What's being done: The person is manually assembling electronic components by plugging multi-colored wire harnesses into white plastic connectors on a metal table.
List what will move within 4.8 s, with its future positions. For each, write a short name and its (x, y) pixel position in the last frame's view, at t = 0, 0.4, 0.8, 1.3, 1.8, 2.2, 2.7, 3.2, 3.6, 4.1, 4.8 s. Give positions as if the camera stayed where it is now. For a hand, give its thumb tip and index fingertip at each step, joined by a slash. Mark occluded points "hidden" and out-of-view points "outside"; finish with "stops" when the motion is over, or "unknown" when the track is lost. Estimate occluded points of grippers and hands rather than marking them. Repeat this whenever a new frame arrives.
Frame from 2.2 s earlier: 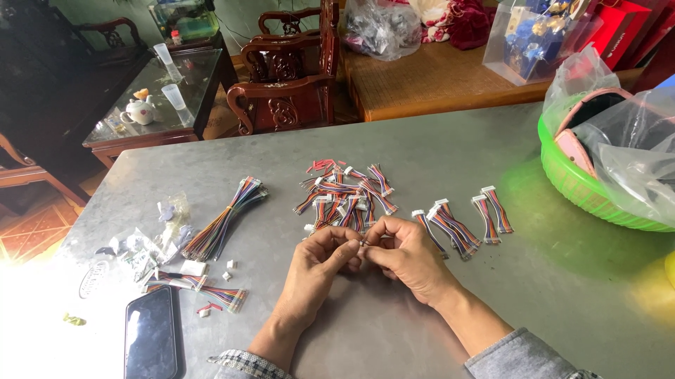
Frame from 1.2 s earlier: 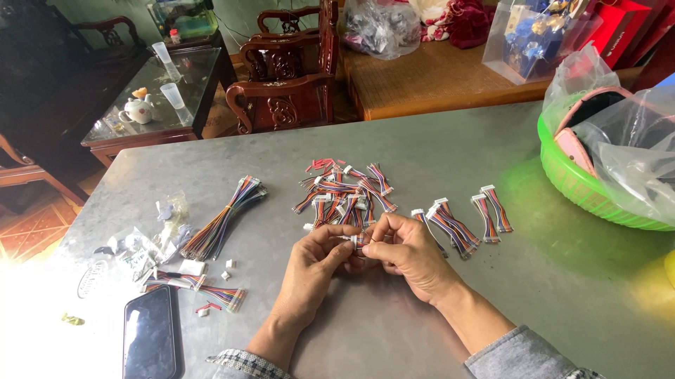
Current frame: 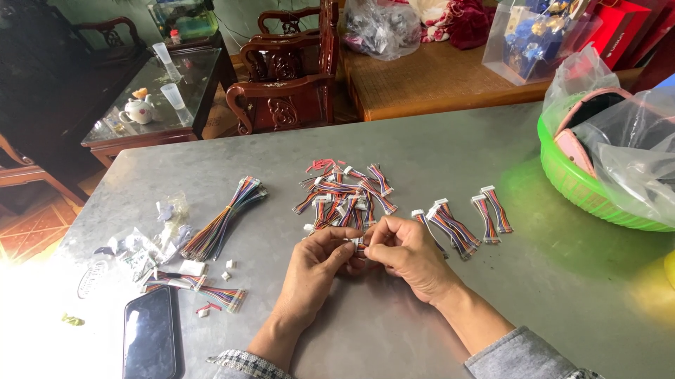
multicolored wire harness: (365, 242) (364, 242) (414, 218) (423, 223) (433, 229) (443, 235) stops
left hand: (354, 244)/(360, 237) (352, 244)/(362, 237) (325, 236)/(336, 227) (327, 254)/(340, 229) (325, 251)/(335, 231) (346, 241)/(349, 244) (358, 250)/(358, 251) (357, 249)/(356, 268) (359, 246)/(362, 260) (351, 268)/(352, 268) (364, 276)/(358, 276)
right hand: (368, 252)/(380, 251) (362, 248)/(374, 247) (415, 219)/(420, 225) (382, 228)/(374, 207) (395, 226)/(387, 218) (386, 223)/(374, 220) (370, 225)/(372, 242) (364, 235)/(364, 244) (370, 224)/(372, 240) (374, 222)/(369, 232) (375, 227)/(377, 233)

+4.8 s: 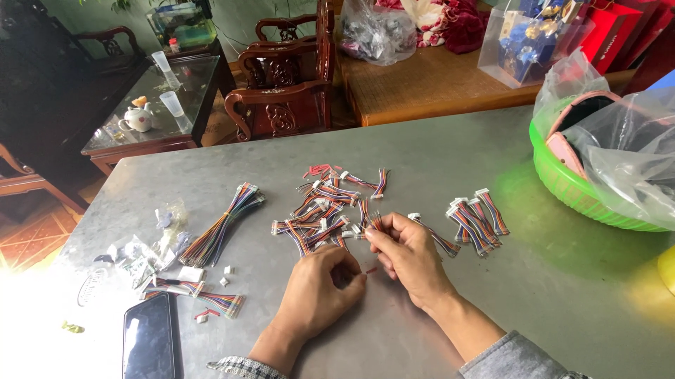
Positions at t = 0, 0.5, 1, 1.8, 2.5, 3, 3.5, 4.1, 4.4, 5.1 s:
multicolored wire harness: (376, 226) (369, 234) (369, 238) (364, 243) stops
left hand: (359, 280)/(354, 280) (343, 244)/(349, 238) (338, 240)/(346, 234) (342, 243)/(348, 233) (341, 243)/(349, 237) (347, 242)/(350, 249) (347, 256)/(355, 238) (344, 256)/(353, 240) (348, 242)/(350, 249) (352, 255)/(357, 238)
right hand: (370, 231)/(372, 238) (361, 240)/(363, 246) (362, 244)/(361, 249) (358, 251)/(362, 259) (355, 255)/(358, 257) (354, 253)/(361, 251) (362, 255)/(370, 253) (359, 252)/(365, 251) (356, 254)/(364, 252) (361, 257)/(375, 255)

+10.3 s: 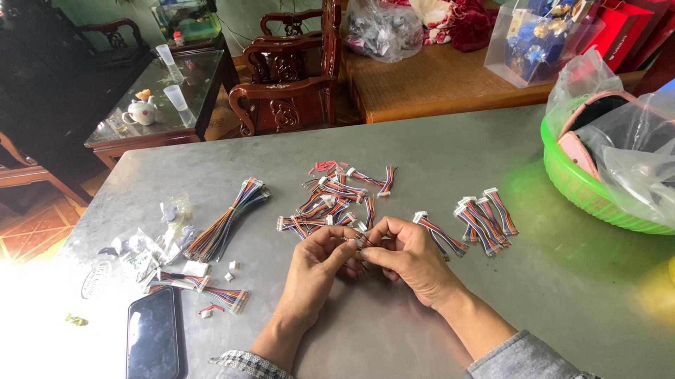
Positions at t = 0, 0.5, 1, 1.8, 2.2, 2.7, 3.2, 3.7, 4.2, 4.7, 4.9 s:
multicolored wire harness: (366, 241) (368, 240) (368, 243) (366, 242) (366, 243) (367, 244) (367, 243) (366, 246) (372, 237) (420, 219) (442, 234)
white plastic connector: (358, 243) (361, 245) (357, 244) (360, 243) (356, 244) (358, 243) (357, 244) (357, 245) (361, 233) (414, 215) (420, 216)
left hand: (355, 242)/(358, 242) (359, 242)/(361, 252) (354, 249)/(365, 235) (359, 240)/(362, 247) (353, 248)/(365, 238) (356, 247)/(365, 240) (356, 249)/(363, 243) (356, 249)/(367, 243) (355, 241)/(356, 222) (355, 246)/(353, 242) (350, 256)/(348, 228)
right hand: (363, 252)/(372, 250) (366, 248)/(377, 248) (367, 252)/(383, 251) (365, 250)/(375, 250) (369, 249)/(384, 251) (365, 250)/(382, 253) (366, 248)/(376, 249) (370, 254)/(381, 256) (371, 238)/(380, 241) (398, 217)/(397, 211) (373, 242)/(356, 222)

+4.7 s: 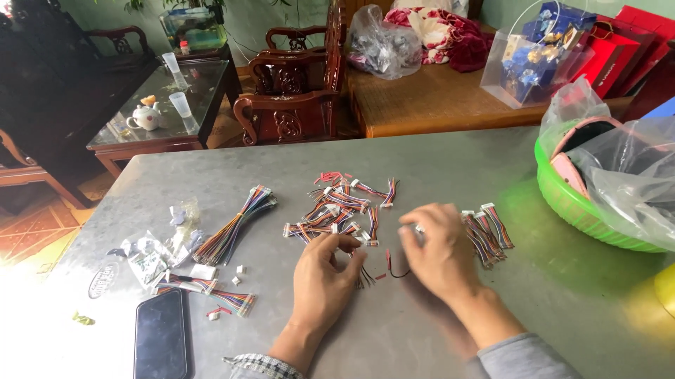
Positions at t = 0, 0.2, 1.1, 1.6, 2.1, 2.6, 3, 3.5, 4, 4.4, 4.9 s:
multicolored wire harness: (423, 232) (451, 247) stops
multicolored wire harness: (373, 223) (373, 223) (377, 232) (375, 241) (371, 238) (378, 241) (375, 242) (378, 241) (383, 242) (379, 239) (395, 237)
left hand: (362, 255)/(360, 251) (357, 265)/(355, 237) (352, 262)/(358, 246) (370, 269)/(366, 271) (363, 261)/(362, 275) (370, 266)/(371, 274) (370, 264)/(371, 271) (372, 267)/(374, 276) (375, 267)/(379, 279) (370, 260)/(374, 268) (364, 267)/(366, 250)
right hand: (403, 228)/(403, 223) (378, 252)/(363, 233) (383, 238)/(390, 242) (376, 239)/(384, 243) (385, 242)/(382, 245) (376, 243)/(378, 259) (371, 252)/(376, 264) (373, 245)/(375, 254) (366, 248)/(375, 263) (372, 240)/(379, 252) (386, 232)/(386, 233)

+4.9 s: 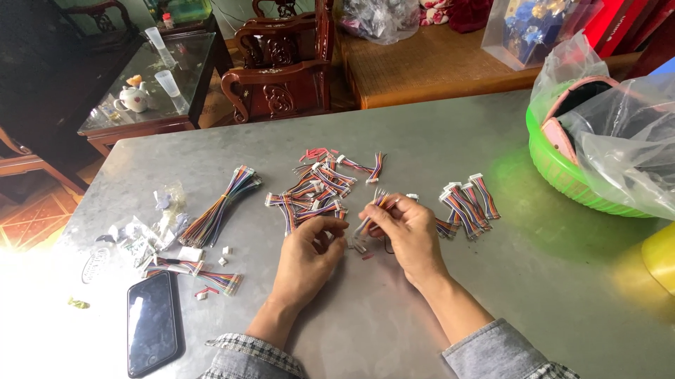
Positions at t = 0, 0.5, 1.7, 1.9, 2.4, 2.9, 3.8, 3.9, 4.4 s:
multicolored wire harness: (372, 212) (373, 207) (360, 222) (359, 224) (355, 225) (362, 223) stops
white plastic connector: (360, 248) hidden (337, 221) (339, 223) (342, 228) stops
left hand: (344, 242)/(346, 225) (357, 249)/(355, 247) (337, 226)/(339, 217) (340, 227)/(343, 219) (338, 229)/(344, 221) (341, 238)/(348, 221) (341, 233)/(346, 228) (344, 227)/(344, 232) (345, 238)/(349, 222)
right hand: (364, 206)/(365, 207) (366, 215)/(374, 220) (346, 231)/(351, 230) (342, 234)/(349, 234) (346, 232)/(349, 236) (356, 234)/(365, 233) (351, 235)/(357, 237) (350, 237)/(356, 238) (356, 237)/(365, 235)

